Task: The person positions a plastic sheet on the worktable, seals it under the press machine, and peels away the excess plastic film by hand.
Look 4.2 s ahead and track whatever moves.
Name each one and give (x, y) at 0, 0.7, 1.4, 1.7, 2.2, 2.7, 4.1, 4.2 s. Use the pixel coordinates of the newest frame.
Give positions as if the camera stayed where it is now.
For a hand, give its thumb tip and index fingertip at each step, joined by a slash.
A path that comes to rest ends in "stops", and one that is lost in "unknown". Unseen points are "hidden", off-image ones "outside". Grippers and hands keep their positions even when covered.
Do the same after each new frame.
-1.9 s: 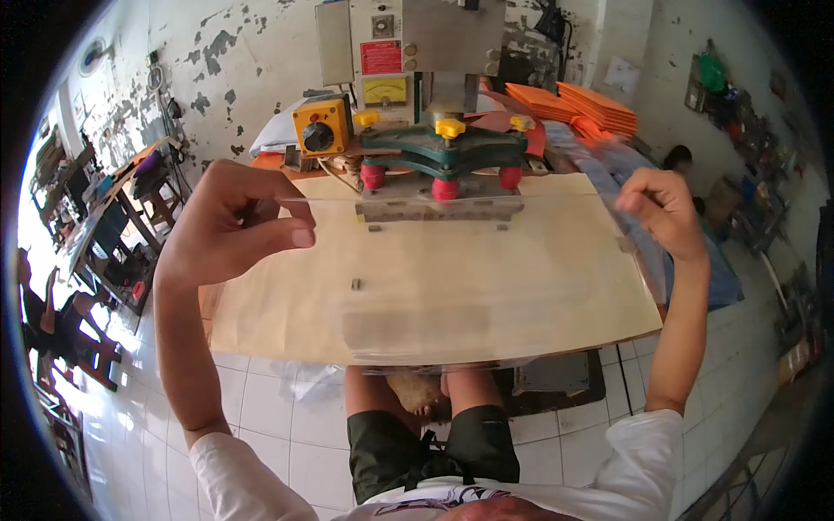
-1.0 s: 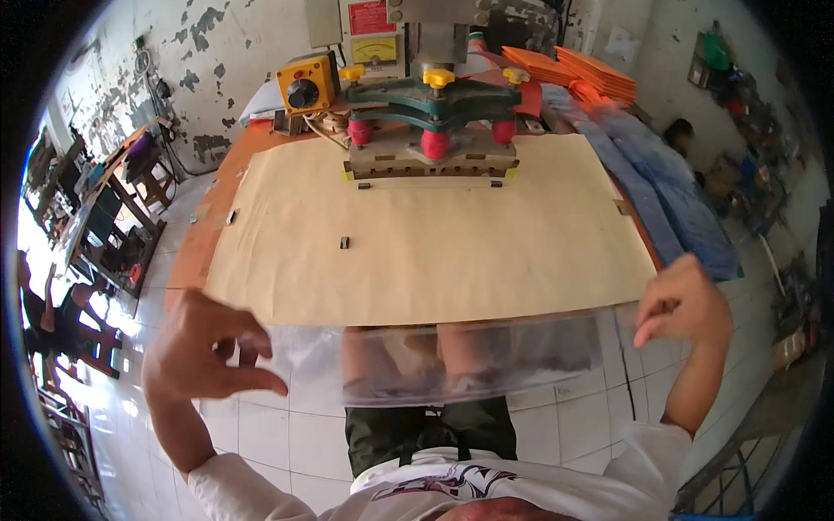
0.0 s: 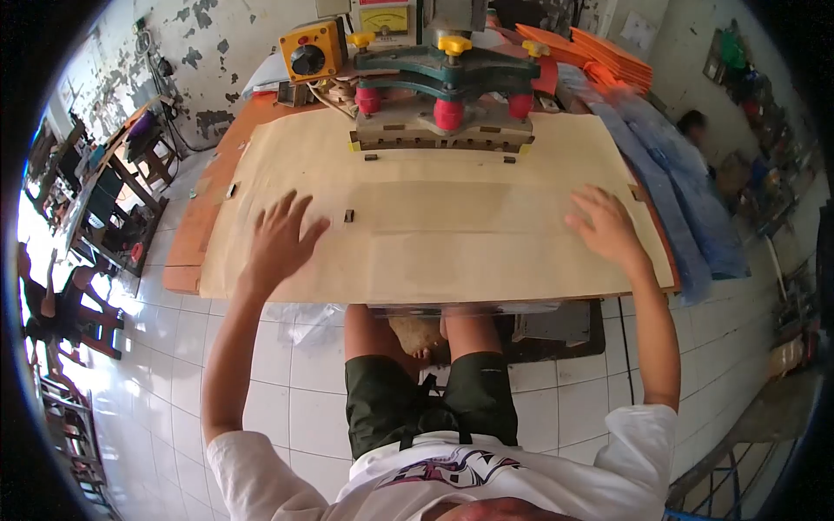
clear plastic sheet: (453, 241) (435, 238) (429, 244) (430, 243) (440, 234) (441, 228) (449, 247) (449, 245)
left hand: (322, 222)/(305, 197) (258, 463)/(318, 460) (288, 335)/(358, 385) (287, 340)/(357, 398) (326, 167)/(316, 154) (330, 155)/(322, 141) unknown
right hand: (571, 218)/(575, 195) (561, 225)/(563, 199) (560, 223)/(563, 199) (562, 224)/(564, 199) (567, 187)/(574, 167) (551, 162)/(564, 146) (550, 154)/(553, 142) (551, 153)/(555, 142)

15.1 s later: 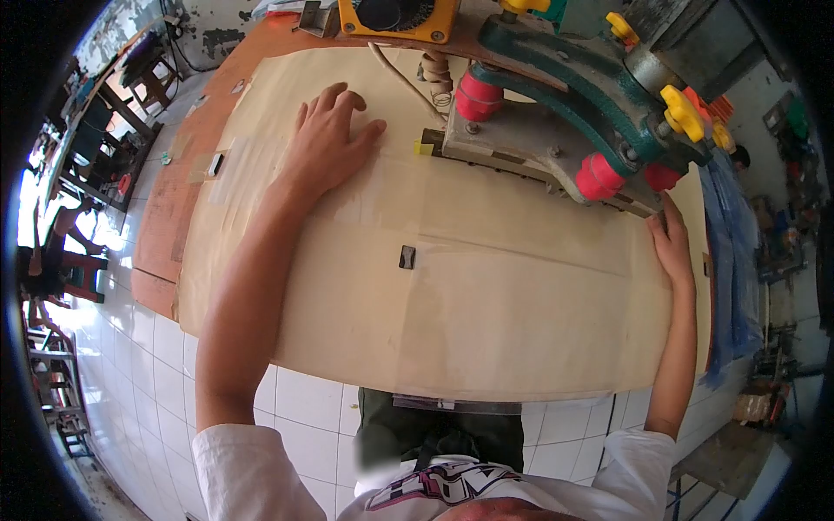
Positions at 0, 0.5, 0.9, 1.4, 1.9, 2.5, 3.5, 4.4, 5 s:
clear plastic sheet: (512, 264) (512, 264) (512, 265) (512, 264) (512, 265) (509, 262) (514, 269) (527, 278) (527, 281)
left hand: (374, 123)/(356, 105) (403, 148)/(405, 139) (404, 145)/(406, 139) (408, 149)/(407, 143) (400, 140)/(399, 115) (400, 142)/(399, 119) (422, 187)/(391, 143) (431, 194)/(405, 184) (456, 185)/(454, 186)
right hand: (652, 215)/(661, 189) (652, 215)/(657, 191) (652, 214)/(657, 191) (652, 215)/(659, 191) (652, 214)/(659, 193) (652, 215)/(658, 193) (636, 250)/(652, 210) (672, 251)/(673, 257) (695, 260)/(691, 264)

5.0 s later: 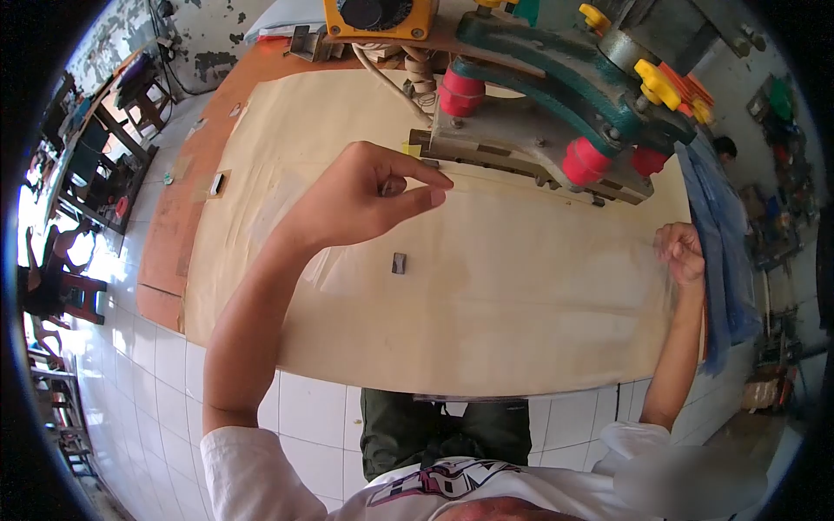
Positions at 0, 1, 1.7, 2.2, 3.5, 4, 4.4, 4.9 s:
left hand: (436, 192)/(436, 194) (430, 205)/(438, 210) (437, 206)/(429, 210) (421, 213)/(429, 213) stops
right hand: (676, 248)/(673, 252) (673, 250)/(669, 253) (667, 251)/(664, 252) (664, 251)/(661, 251) stops

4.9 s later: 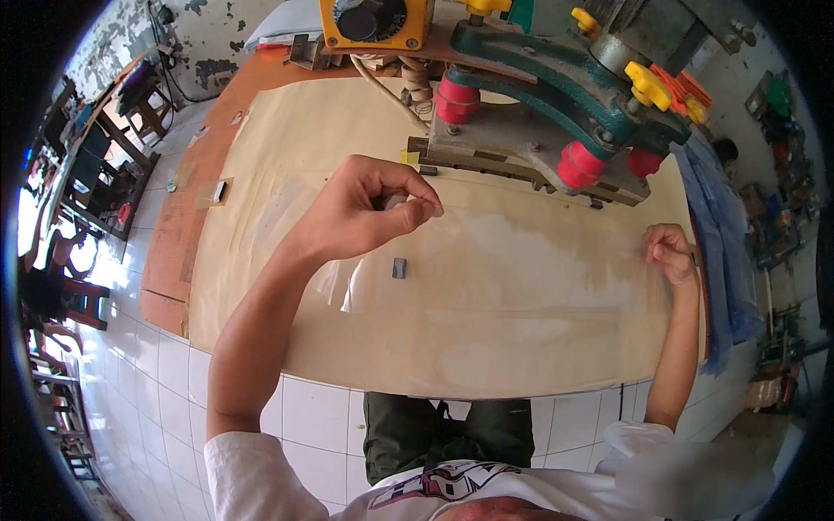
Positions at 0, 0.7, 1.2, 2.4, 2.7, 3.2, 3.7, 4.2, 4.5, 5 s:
clear plastic sheet: (508, 281) (507, 282) (508, 283) (505, 280) (502, 281) (501, 281) (485, 297) (476, 305) (475, 309) (477, 312)
left hand: (421, 213)/(430, 215) (418, 220)/(429, 220) (415, 221)/(429, 222) (442, 193)/(421, 219) (442, 184)/(419, 224) (449, 194)/(424, 227) (447, 192)/(424, 221) (443, 193)/(422, 219) stops
right hand: (656, 251)/(654, 252) (655, 252)/(653, 252) (654, 251)/(653, 254) (648, 247)/(650, 251) (644, 244)/(647, 248) (665, 211)/(664, 210) (508, 384)/(504, 374) (473, 400)/(445, 386) (467, 410)/(432, 390) (433, 415)/(398, 397)

